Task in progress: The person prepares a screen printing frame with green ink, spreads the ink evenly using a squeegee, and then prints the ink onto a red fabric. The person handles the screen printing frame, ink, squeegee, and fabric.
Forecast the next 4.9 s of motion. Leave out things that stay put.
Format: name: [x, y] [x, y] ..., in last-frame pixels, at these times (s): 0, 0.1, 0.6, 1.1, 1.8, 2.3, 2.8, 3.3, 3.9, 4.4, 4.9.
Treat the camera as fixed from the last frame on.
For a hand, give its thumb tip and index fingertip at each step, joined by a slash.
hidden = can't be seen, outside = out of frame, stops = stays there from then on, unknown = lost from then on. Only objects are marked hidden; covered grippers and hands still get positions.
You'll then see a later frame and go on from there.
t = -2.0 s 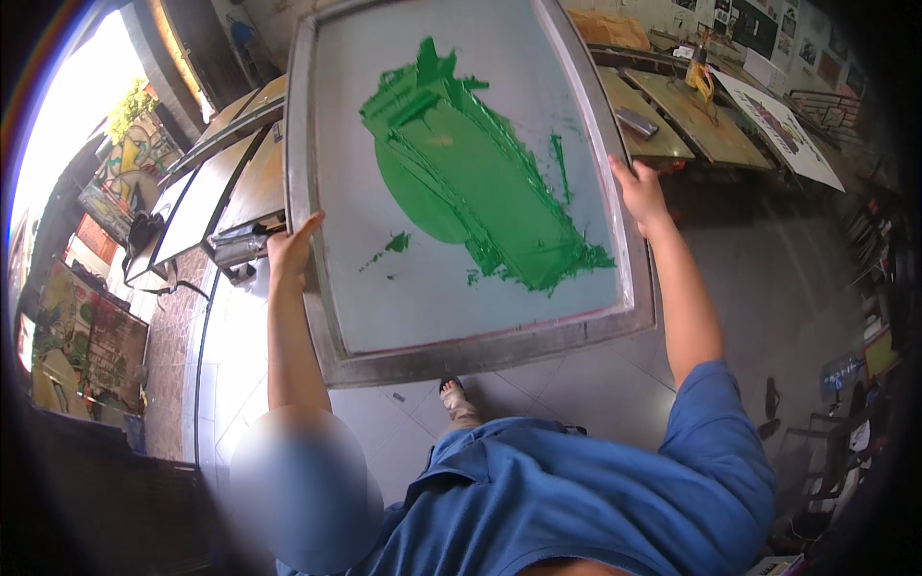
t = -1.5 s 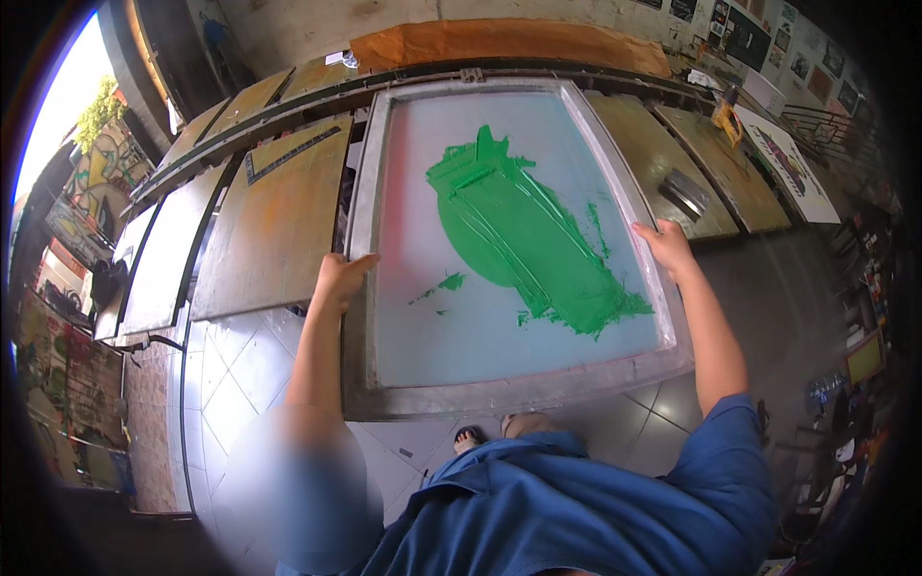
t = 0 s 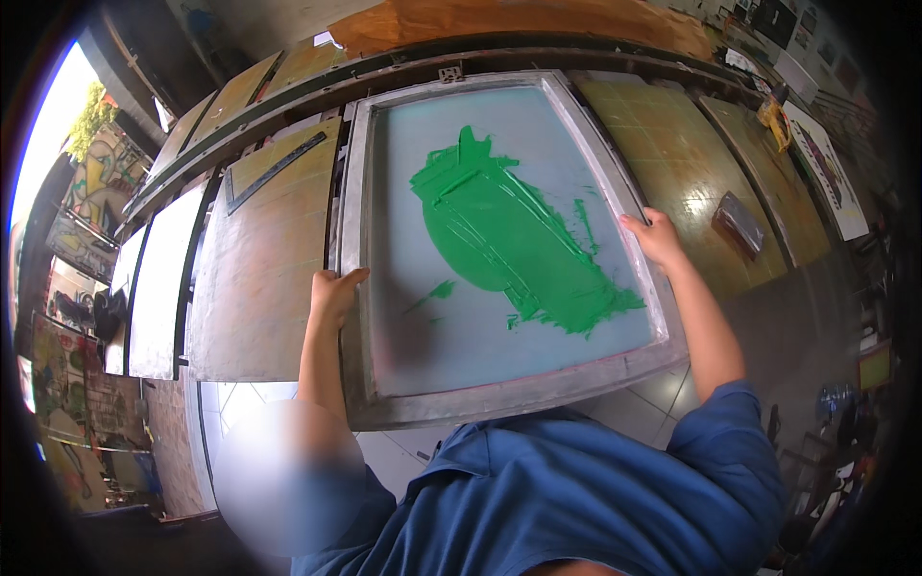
metal screen printing frame with green ink: [493, 220] [494, 222] [495, 215] [496, 221] [493, 224] [492, 224] [497, 228] [503, 236] [455, 248] [462, 247] [500, 228]
left hand: [365, 271]/[346, 287] [363, 275]/[349, 290] [368, 269]/[349, 287] [363, 266]/[352, 285] [365, 267]/[355, 280] [365, 266]/[357, 277] [361, 265]/[350, 278] [358, 266]/[349, 280] [319, 275]/[315, 286] [317, 277]/[313, 289] [357, 271]/[343, 288]

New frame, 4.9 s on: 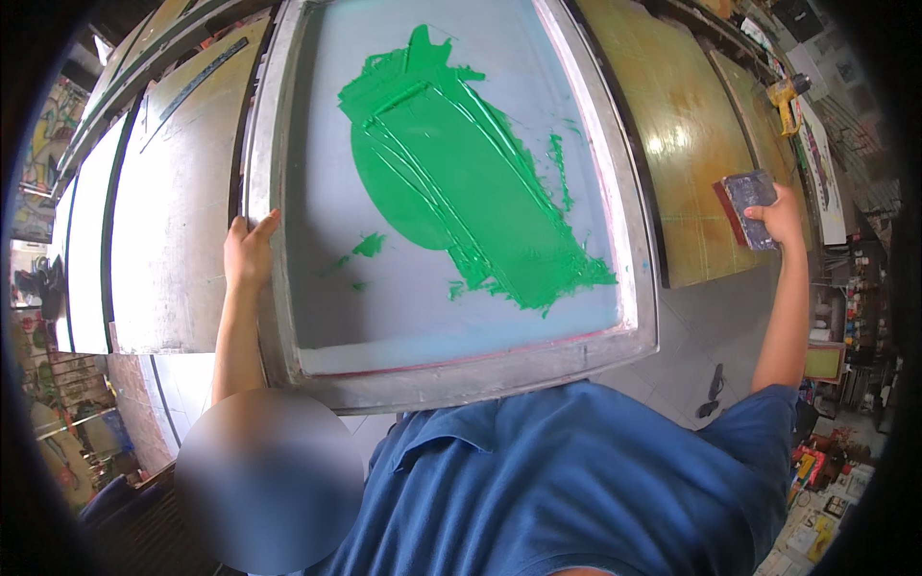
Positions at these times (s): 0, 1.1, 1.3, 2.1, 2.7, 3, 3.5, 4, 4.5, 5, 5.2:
metal screen printing frame with green ink: [449, 156] [431, 148] [428, 150] [430, 151] [431, 151] [431, 152] [430, 151] [428, 150] [431, 152] stops
dark squeegee with red blade: [748, 210] [399, 51] [383, 51] [388, 61] [376, 55] [373, 56] [372, 60] [374, 72] [402, 94] [455, 148] [483, 186]
right hand: [751, 211]/[760, 181] [416, 53]/[398, 49] [410, 50]/[390, 44] [407, 54]/[388, 53] [395, 40]/[379, 42] [391, 41]/[378, 42] [394, 47]/[378, 48] [406, 57]/[388, 58] [441, 81]/[415, 81] [503, 143]/[466, 130] [524, 176]/[492, 162]

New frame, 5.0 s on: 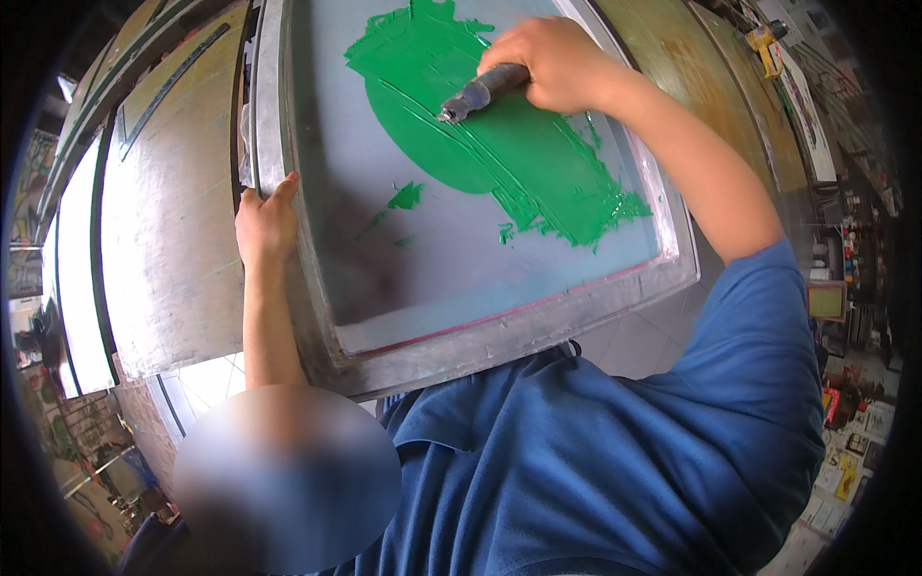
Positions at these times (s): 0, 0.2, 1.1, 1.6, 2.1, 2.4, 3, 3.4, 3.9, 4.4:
metal screen printing frame with green ink: [447, 109] [448, 111] [454, 113] [455, 104] [452, 101] [450, 103] [448, 106] [448, 104] [454, 114] [465, 111]
dark squeegee with red blade: [487, 89] [520, 125] [592, 152] [465, 27] [411, 20] [412, 24] [428, 53] [472, 29] [585, 193] [559, 97]
left hand: [290, 176]/[268, 202] [287, 176]/[268, 203] [281, 179]/[267, 206] [291, 175]/[269, 201] [296, 175]/[273, 201] [297, 177]/[273, 202] [295, 178]/[271, 202] [290, 178]/[266, 202] [280, 180]/[271, 203] [317, 136]/[255, 110]
right hand: [530, 83]/[492, 73] [556, 114]/[524, 102] [624, 150]/[597, 127] [490, 40]/[471, 18] [435, 27]/[419, 11] [441, 22]/[425, 13] [464, 43]/[437, 35] [504, 29]/[482, 19] [620, 199]/[596, 183] [591, 92]/[567, 83]

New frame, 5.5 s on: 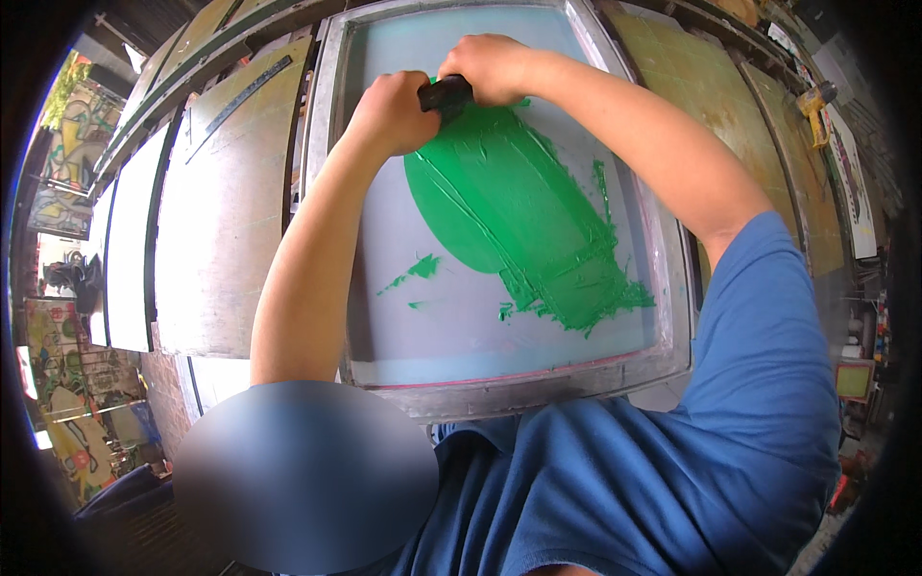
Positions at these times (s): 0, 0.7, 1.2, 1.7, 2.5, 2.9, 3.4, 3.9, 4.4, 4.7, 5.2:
dark squeegee with red blade: [447, 98] [484, 142] [556, 217] [596, 270] [531, 158] [469, 112] [449, 117] [557, 227] [517, 139] [441, 91] [440, 99]
left hand: [426, 118]/[422, 104] [451, 172]/[453, 160] [521, 240]/[527, 232] [561, 289]/[568, 281] [496, 160]/[498, 134] [443, 120]/[443, 102] [421, 113]/[423, 102] [522, 256]/[524, 248] [481, 163]/[475, 144] [411, 96]/[401, 94] [414, 105]/[401, 104]
right hand: [482, 93]/[462, 92] [511, 141]/[495, 135] [574, 212]/[560, 211] [615, 267]/[606, 261] [562, 127]/[539, 122] [486, 97]/[479, 90] [461, 98]/[461, 91] [580, 231]/[564, 220] [537, 146]/[522, 133] [458, 78]/[457, 68] [455, 87]/[454, 77]

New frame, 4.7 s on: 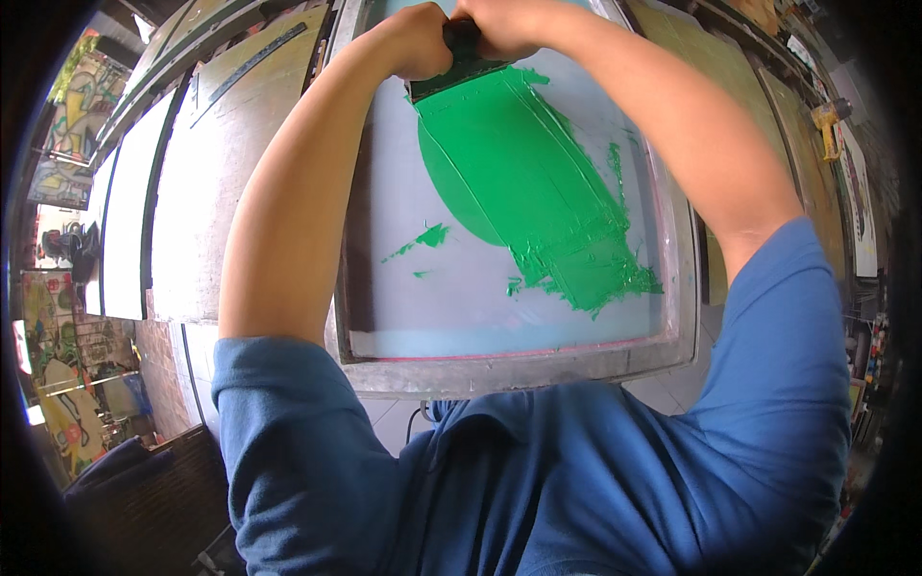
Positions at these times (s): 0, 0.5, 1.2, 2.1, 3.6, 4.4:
metal screen printing frame with green ink: [498, 158] [498, 158] [498, 158] [498, 158] [500, 153] [648, 217]
dark squeegee with red blade: [461, 60] [459, 70] [538, 171] [584, 202] [660, 140] [803, 270]
left hand: [430, 63]/[419, 61] [431, 73]/[418, 72] [494, 204]/[502, 194] [590, 241]/[549, 207] [343, 224]/[332, 221] [471, 226]/[442, 196]
right hand: [480, 49]/[479, 39] [475, 58]/[475, 49] [554, 174]/[538, 165] [609, 212]/[599, 193] [677, 145]/[664, 145] [814, 291]/[807, 271]

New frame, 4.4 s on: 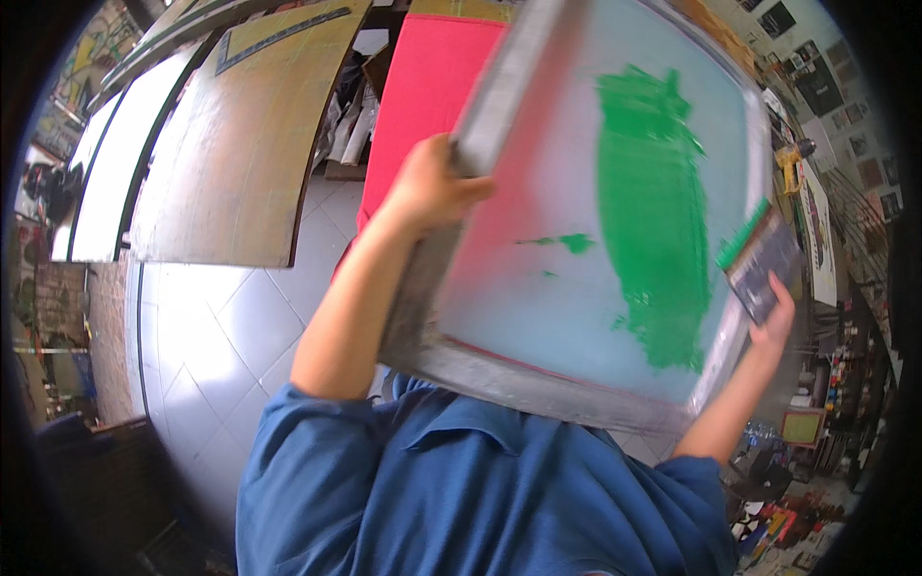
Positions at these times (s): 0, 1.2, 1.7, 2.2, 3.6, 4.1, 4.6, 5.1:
metal screen printing frame with green ink: [627, 209] [724, 371] [718, 366] [717, 366] [552, 175] [498, 148] stops
dark squeegee with red blade: [762, 261] [751, 481] [749, 474] [749, 474] [694, 196] [639, 147] stops
left hand: [484, 188]/[457, 165] [672, 340]/[669, 303] [669, 338]/[661, 302] [671, 339]/[666, 299] [385, 228]/[370, 213] [343, 209]/[326, 207] [345, 201]/[332, 197] [344, 196]/[334, 193]
right hand: [774, 275]/[766, 263] [751, 496]/[751, 487] [749, 487]/[748, 479] [743, 492]/[746, 482] [708, 209]/[697, 203] [653, 155]/[645, 155] stops

